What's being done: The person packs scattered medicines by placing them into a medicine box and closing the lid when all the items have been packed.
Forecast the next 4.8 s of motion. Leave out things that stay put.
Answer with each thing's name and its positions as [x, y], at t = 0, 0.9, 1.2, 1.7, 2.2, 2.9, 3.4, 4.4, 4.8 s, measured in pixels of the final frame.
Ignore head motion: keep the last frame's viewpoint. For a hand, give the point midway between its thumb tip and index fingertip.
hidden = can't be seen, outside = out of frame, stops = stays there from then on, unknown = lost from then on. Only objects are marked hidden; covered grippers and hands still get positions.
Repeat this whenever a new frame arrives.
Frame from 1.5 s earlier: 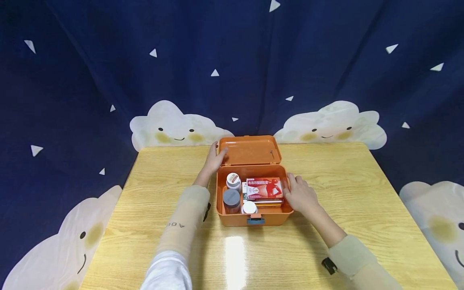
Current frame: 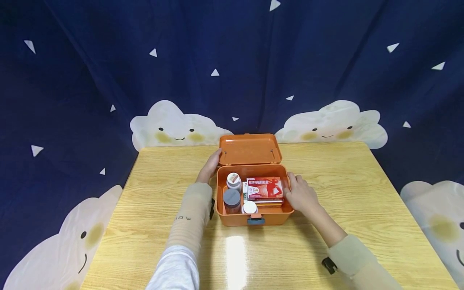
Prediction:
orange medicine box lid: [250, 149] [249, 140] [249, 138] [251, 137] [253, 138] [254, 145] [255, 150] [255, 172] [255, 182]
left hand: [227, 151] [222, 135] [222, 131] [218, 117] [220, 117] [222, 135] [223, 148] [226, 174] [228, 189]
right hand: [289, 180] [289, 180] [289, 180] [289, 179] [289, 180] [289, 180] [298, 157] [289, 169] [288, 185]

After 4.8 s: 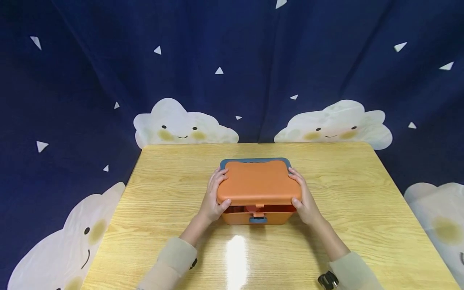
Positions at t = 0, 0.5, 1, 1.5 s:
left hand: [231, 188] [231, 195] stops
right hand: [292, 185] [291, 195] stops

